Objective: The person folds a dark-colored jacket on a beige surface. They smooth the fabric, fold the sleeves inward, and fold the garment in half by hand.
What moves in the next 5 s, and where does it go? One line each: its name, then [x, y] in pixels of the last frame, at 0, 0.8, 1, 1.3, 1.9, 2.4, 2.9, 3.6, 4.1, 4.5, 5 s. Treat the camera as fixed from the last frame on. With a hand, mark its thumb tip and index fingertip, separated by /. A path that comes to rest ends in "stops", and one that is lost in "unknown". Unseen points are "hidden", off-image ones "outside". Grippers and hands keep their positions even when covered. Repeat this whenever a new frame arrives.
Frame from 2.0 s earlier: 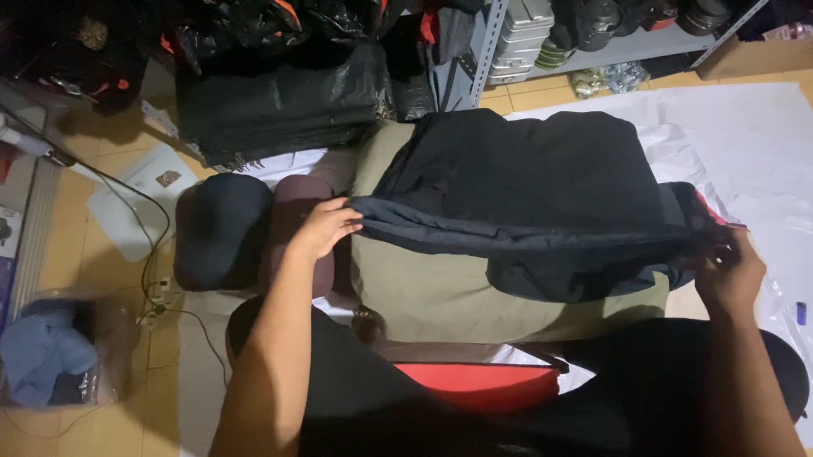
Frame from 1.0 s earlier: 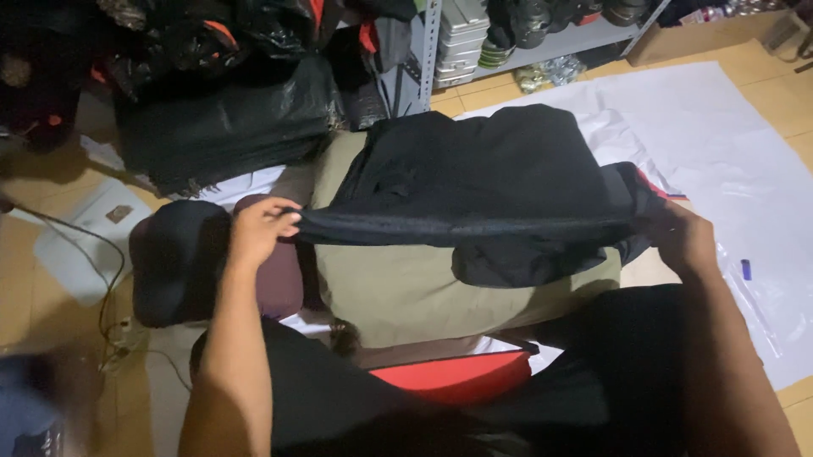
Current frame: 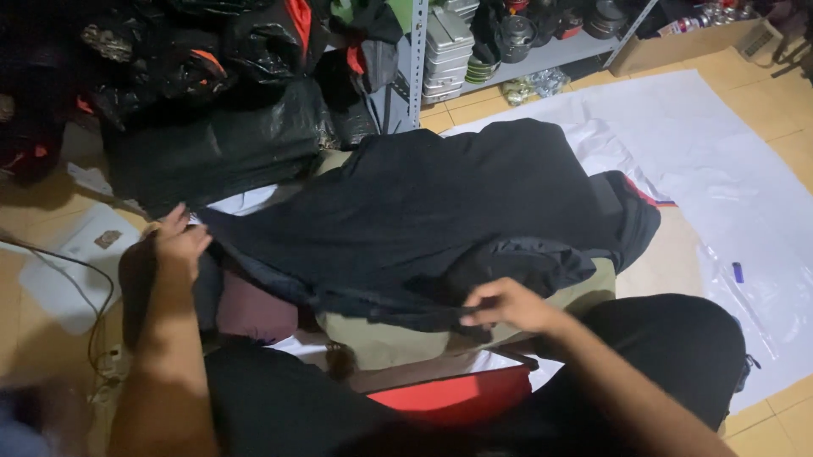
dark jacket: [438, 216] [447, 214] [447, 213] [440, 214] [442, 210] [440, 198] [448, 207] [441, 208] stops
left hand: [176, 210]/[181, 204] [78, 253]/[90, 236] [13, 247]/[18, 228] [21, 306]/[10, 298] [114, 300]/[102, 295] [378, 290]/[382, 240] [370, 277]/[375, 269] [360, 280]/[364, 265] [350, 278]/[350, 266] [347, 281]/[341, 276] [334, 270]/[330, 245]
right hand: [467, 325]/[467, 318] [471, 290]/[470, 266] [489, 288]/[487, 266] [536, 279]/[518, 255] [560, 251]/[576, 245] [562, 254]/[568, 257] [572, 242]/[566, 237] [570, 250]/[569, 252] [572, 250]/[567, 246] [580, 247]/[573, 241] [577, 256]/[577, 248]

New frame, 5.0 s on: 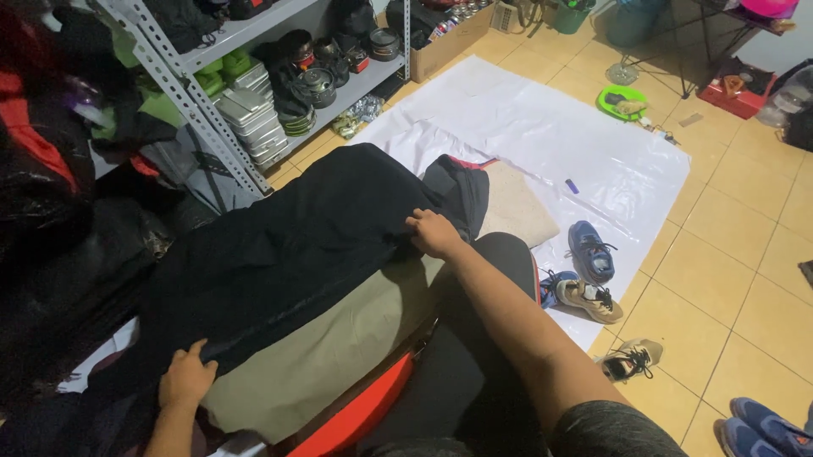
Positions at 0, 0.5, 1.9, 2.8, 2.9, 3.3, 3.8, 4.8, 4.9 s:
left hand: [212, 360]/[201, 339] [210, 360]/[201, 355] [190, 381]/[185, 365] [165, 399]/[168, 392] [172, 398]/[165, 381] [204, 378]/[201, 355] [211, 378]/[209, 362] [188, 392]/[186, 387] [185, 395]/[184, 388]
right hand: [414, 237]/[412, 231] [412, 231]/[414, 235] [414, 220]/[418, 221] [429, 230]/[423, 225] stops

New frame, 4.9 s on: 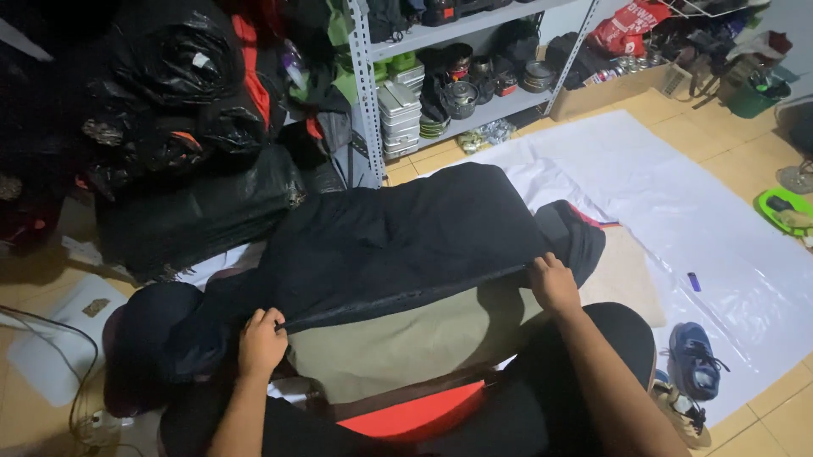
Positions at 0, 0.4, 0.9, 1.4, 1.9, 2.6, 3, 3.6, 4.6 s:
dark jacket: [396, 244] [392, 242] [392, 255] [406, 235] [402, 261] [383, 224] [378, 267] [385, 255] [381, 248]
left hand: [279, 330]/[280, 324] [258, 323]/[265, 313] [219, 335]/[232, 323] [121, 323]/[136, 317] [193, 338]/[184, 339] [161, 318]/[183, 298] [196, 356]/[201, 351] [237, 359]/[232, 337] [174, 337]/[167, 321]
right hand: [537, 277]/[533, 267] [545, 266]/[543, 261] [522, 292]/[539, 265] [639, 236]/[634, 219] [626, 283]/[620, 290] [612, 269]/[607, 264] [605, 284]/[601, 280] [557, 316]/[560, 280] [512, 287]/[507, 275]

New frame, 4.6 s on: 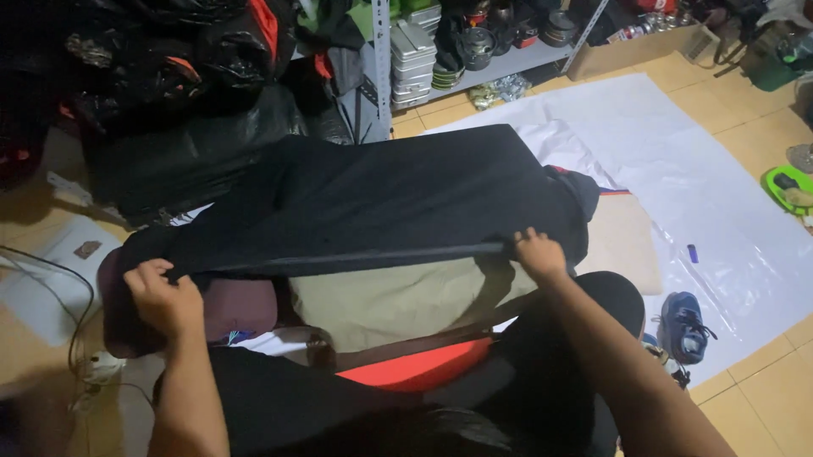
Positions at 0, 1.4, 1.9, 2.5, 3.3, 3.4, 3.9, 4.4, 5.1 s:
dark jacket: [394, 203] [410, 208] [416, 203] [416, 207] [407, 206] [407, 208] [402, 209] [402, 211] [393, 211]
left hand: [177, 285]/[168, 268] [224, 283]/[227, 267] [246, 274]/[242, 265] [311, 293]/[309, 274] [311, 262]/[283, 254] [314, 267]/[297, 262] [275, 268]/[265, 255] [271, 265]/[282, 256] [270, 264]/[263, 257]
right hand: [524, 251]/[519, 238] [356, 250]/[356, 242] [386, 215]/[388, 214] [380, 296]/[371, 251] [333, 243]/[322, 235] [334, 245]/[321, 233] [322, 248]/[321, 220] [305, 247]/[295, 236] [304, 286]/[286, 274]

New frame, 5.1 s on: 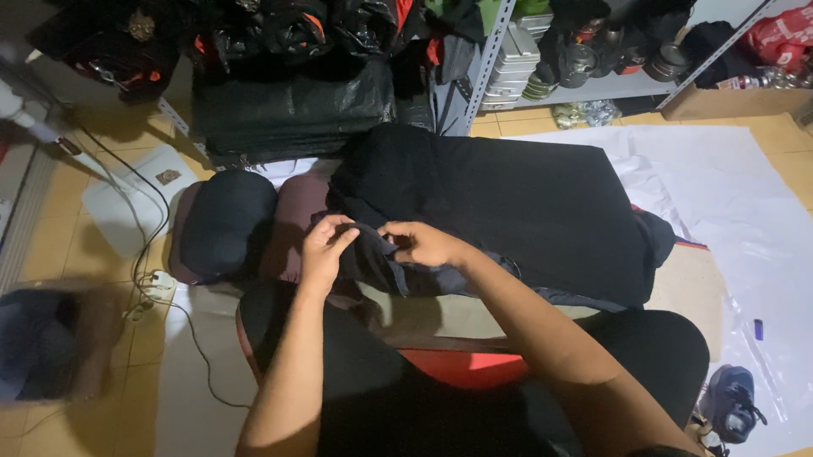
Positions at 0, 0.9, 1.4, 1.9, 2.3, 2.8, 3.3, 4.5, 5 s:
dark jacket: [489, 209] [492, 211] [502, 213] [502, 212] [501, 212] [503, 212] [502, 211] [584, 202] [567, 222]
left hand: [359, 232]/[353, 223] [390, 255]/[390, 240] [337, 232]/[339, 217] [349, 271]/[350, 255] [371, 277]/[361, 250] [365, 274]/[363, 262] [287, 220]/[280, 209] [624, 142]/[668, 79] [459, 292]/[459, 267]
right hand: [386, 260]/[371, 245] [450, 249]/[450, 252] [582, 243]/[580, 245] [597, 253]/[596, 251] [639, 248]/[636, 245] [643, 240]/[640, 238] [586, 247]/[588, 249] [561, 286]/[561, 297] [672, 246]/[668, 249]

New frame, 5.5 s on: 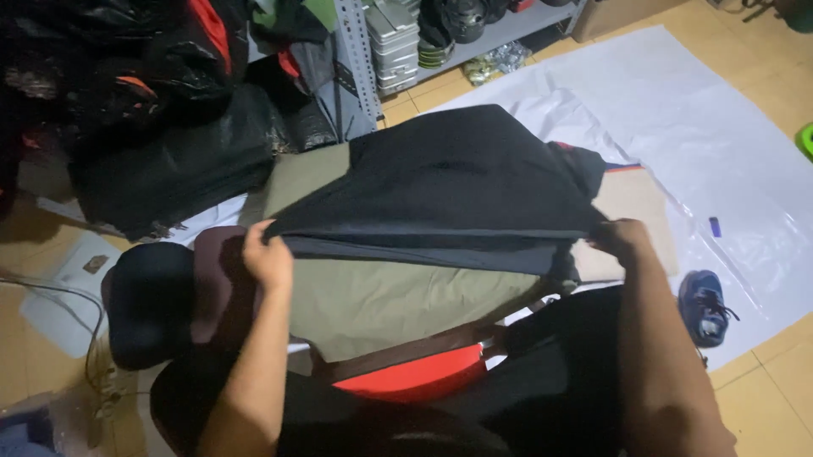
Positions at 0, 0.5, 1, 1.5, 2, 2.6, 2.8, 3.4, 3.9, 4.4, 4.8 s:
dark jacket: [451, 197] [391, 192] [408, 210] [408, 209] [410, 206] [408, 215] [403, 216] [406, 214] [407, 216] [402, 197] [380, 141]
left hand: [274, 242]/[274, 224] [138, 246]/[120, 205] [201, 310]/[187, 305] [384, 284]/[384, 258] [333, 280]/[340, 278] [293, 294]/[294, 278] [266, 306]/[265, 303] [273, 309]/[255, 275] [273, 307]/[262, 278] [216, 256]/[221, 238] [143, 154]/[145, 135]
right hand: [589, 243]/[598, 233] [532, 219]/[537, 228] [488, 239]/[498, 246] [514, 201]/[514, 210] [524, 248]/[521, 225] [533, 297]/[541, 286] [552, 255]/[577, 255] [551, 235]/[553, 239] [563, 248]/[563, 247] [594, 228]/[594, 231] [624, 101]/[618, 104]

